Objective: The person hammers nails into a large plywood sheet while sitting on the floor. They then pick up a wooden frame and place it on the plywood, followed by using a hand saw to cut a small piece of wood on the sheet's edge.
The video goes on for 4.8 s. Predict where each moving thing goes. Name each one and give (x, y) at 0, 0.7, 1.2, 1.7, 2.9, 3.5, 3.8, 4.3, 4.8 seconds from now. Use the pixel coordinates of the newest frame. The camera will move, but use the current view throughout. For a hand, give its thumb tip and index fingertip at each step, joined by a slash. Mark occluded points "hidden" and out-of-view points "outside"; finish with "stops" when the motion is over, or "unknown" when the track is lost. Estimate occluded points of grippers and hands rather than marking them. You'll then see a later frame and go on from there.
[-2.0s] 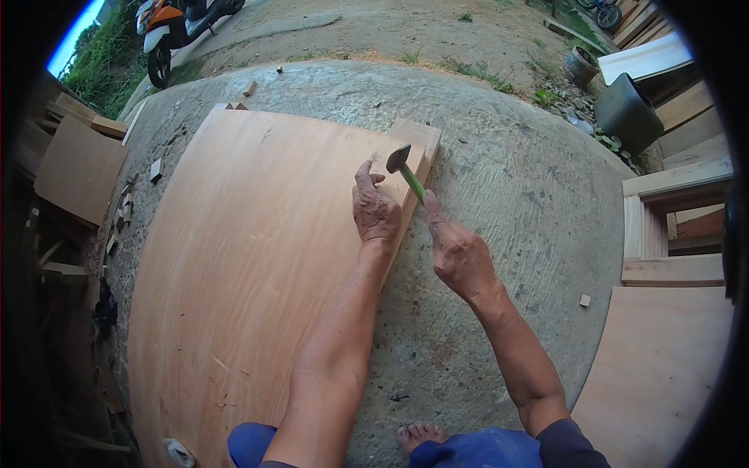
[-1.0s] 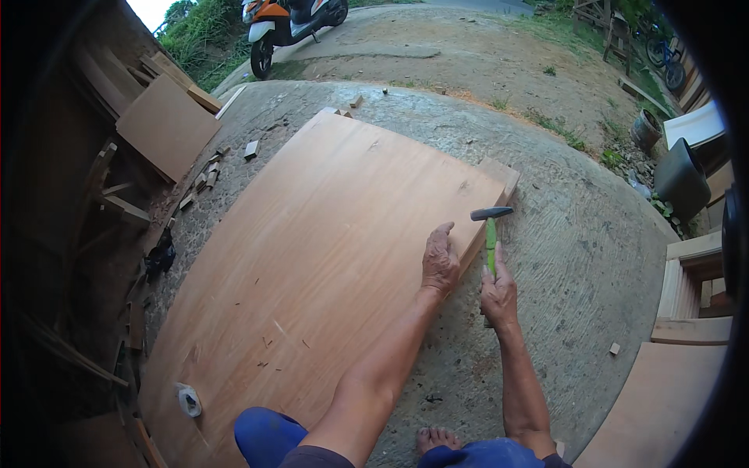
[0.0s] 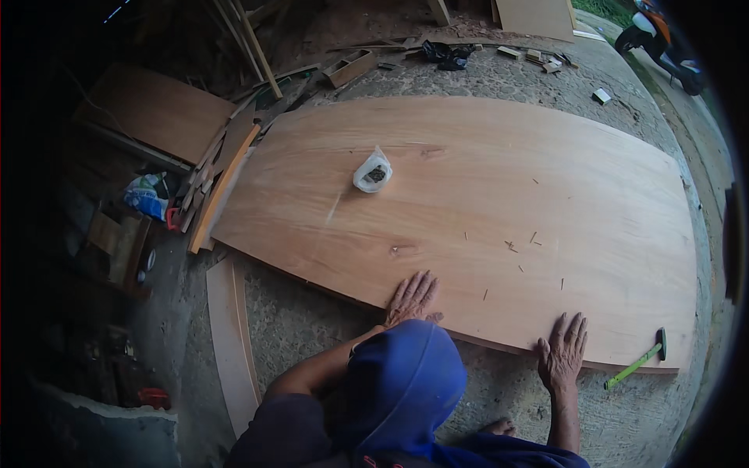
small clear plastic bag of nails: (372, 173) (372, 173) (372, 173) (372, 173) (372, 173) (371, 171) (456, 183) stops
handful of loose nails: (515, 249) (491, 261) (518, 254) (503, 250) (495, 246) (477, 250) (481, 243) stops
left hand: (437, 314)/(432, 279) (419, 284)/(405, 249) (417, 269)/(407, 235) (473, 228)/(465, 197) (496, 209)/(496, 185) (383, 190)/(362, 161) (396, 167)/(380, 148) (409, 222)/(414, 195) (428, 199)/(429, 176)
right hand: (543, 340)/(564, 315) (504, 271)/(508, 242) (512, 201)/(525, 185) (545, 249)/(564, 234) (503, 250)/(517, 233) (491, 257)/(500, 234) (502, 266)/(510, 241) (504, 260)/(513, 237) (497, 249)/(509, 229)

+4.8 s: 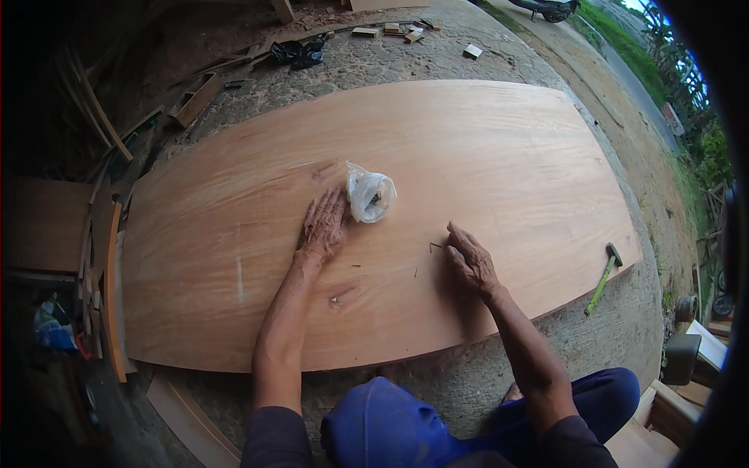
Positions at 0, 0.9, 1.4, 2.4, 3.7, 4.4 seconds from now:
handful of loose nails: (437, 247) (463, 250) (455, 279) (456, 310) (473, 308) (456, 357)
left hand: (349, 219)/(340, 193) (466, 286)/(460, 256) (438, 362)/(448, 356) (423, 326)/(473, 339) (434, 325)/(479, 339) (440, 324)/(478, 332)
right hand: (450, 248)/(452, 222) (472, 248)/(476, 224) (444, 290)/(441, 274) (461, 322)/(446, 304) (483, 327)/(469, 299) (467, 379)/(456, 370)

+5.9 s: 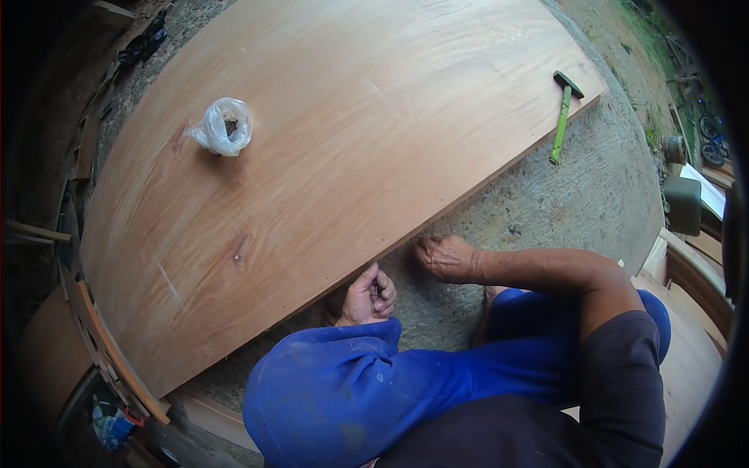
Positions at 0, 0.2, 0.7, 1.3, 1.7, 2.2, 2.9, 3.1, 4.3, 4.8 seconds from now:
small clear plastic bag of nails: (224, 128) (224, 128) (224, 128) (238, 125) (221, 135) (232, 129) (234, 144) stops
handful of loose nails: (378, 291) (380, 287) (320, 265) (220, 126) hidden hidden hidden hidden hidden hidden
left hand: (370, 262)/(381, 283) (372, 262)/(387, 283) (294, 229)/(318, 251) (199, 110)/(220, 114) (238, 139)/(233, 141) (246, 145)/(246, 137) (257, 276)/(226, 268) (259, 283)/(231, 271) outside outside/(264, 464)
right hand: (428, 261)/(427, 252) (416, 284)/(409, 275) (288, 154)/(280, 138) (255, 156)/(247, 153) (246, 153)/(240, 145) (284, 156)/(277, 136) (361, 209)/(328, 203) (378, 223)/(343, 213) (573, 293)/(556, 274) (504, 11)/(534, 38)

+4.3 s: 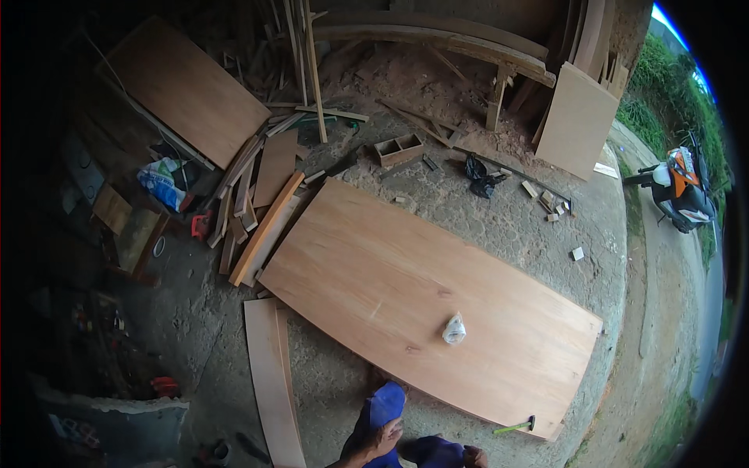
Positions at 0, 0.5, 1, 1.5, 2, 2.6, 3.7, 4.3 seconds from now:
long orange-brown wooden beam: (266, 228) (266, 228) (266, 228) (266, 228) (266, 228) (266, 228) (265, 228) (262, 198)
left hand: (401, 433)/(400, 418) (336, 397)/(339, 397) (348, 370)/(350, 375) (362, 268)/(357, 274) (350, 239)/(333, 260) (351, 233)/(335, 254) (353, 233)/(332, 251) (332, 214)/(318, 220)
right hand: (459, 451)/(460, 446) (505, 402)/(502, 408) (512, 234)/(513, 238) (486, 171)/(486, 174) (400, 161)/(395, 157) (396, 143)/(395, 138) (294, 198)/(279, 195) (279, 193)/(268, 191)

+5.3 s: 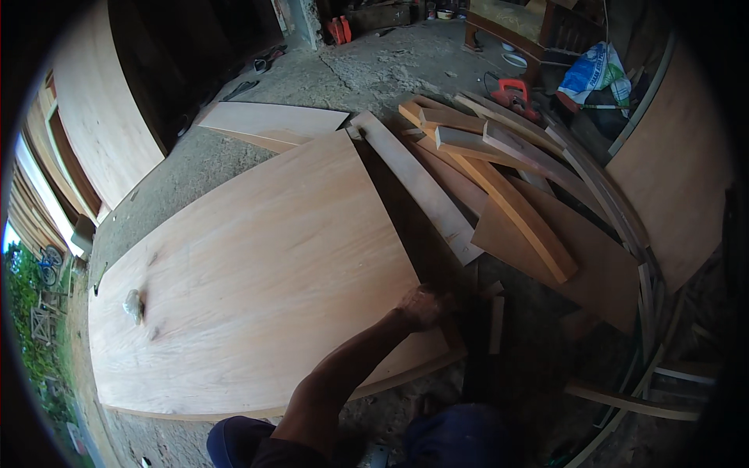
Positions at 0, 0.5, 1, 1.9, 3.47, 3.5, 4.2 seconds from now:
hand saw with wooden handle: (476, 349) (476, 349) hidden hidden (465, 216) (462, 208) (393, 142)
pale flat wooden plank: (421, 185) (421, 185) (410, 173) (438, 169) stops
left hand: (453, 304)/(453, 303) (456, 309)/(460, 304) (445, 316)/(452, 308) (458, 310)/(464, 299) (362, 209)/(348, 182) (363, 203)/(348, 176) (361, 166)/(341, 149)
right hand: (478, 415)/(484, 405) (492, 348)/(498, 334) (433, 221)/(435, 198) (472, 405)/(482, 392) (470, 330)/(496, 269) (466, 322)/(496, 259) (408, 197)/(421, 174)

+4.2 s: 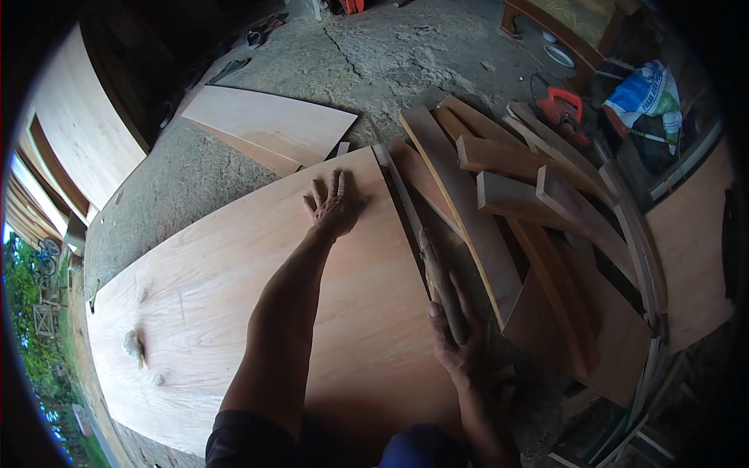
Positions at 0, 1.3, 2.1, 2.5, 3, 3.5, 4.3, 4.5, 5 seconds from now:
hand saw with wooden handle: (423, 240) (417, 236) (408, 222) (415, 235) (405, 211) (392, 181) (430, 275) (393, 145) (391, 160)
left hand: (369, 201)/(343, 173) (353, 184)/(341, 164) (351, 185)/(340, 164) (352, 185)/(342, 163) (354, 183)/(340, 163) (354, 186)/(341, 165) (349, 191)/(340, 167) (358, 180)/(348, 158) (350, 187)/(342, 163)
right hand: (432, 308)/(454, 275) (430, 303)/(449, 272) (420, 287)/(441, 253) (429, 303)/(450, 268) (418, 274)/(436, 244) (408, 241)/(421, 214) (436, 318)/(448, 280) (401, 202)/(412, 174) (392, 201)/(406, 172)

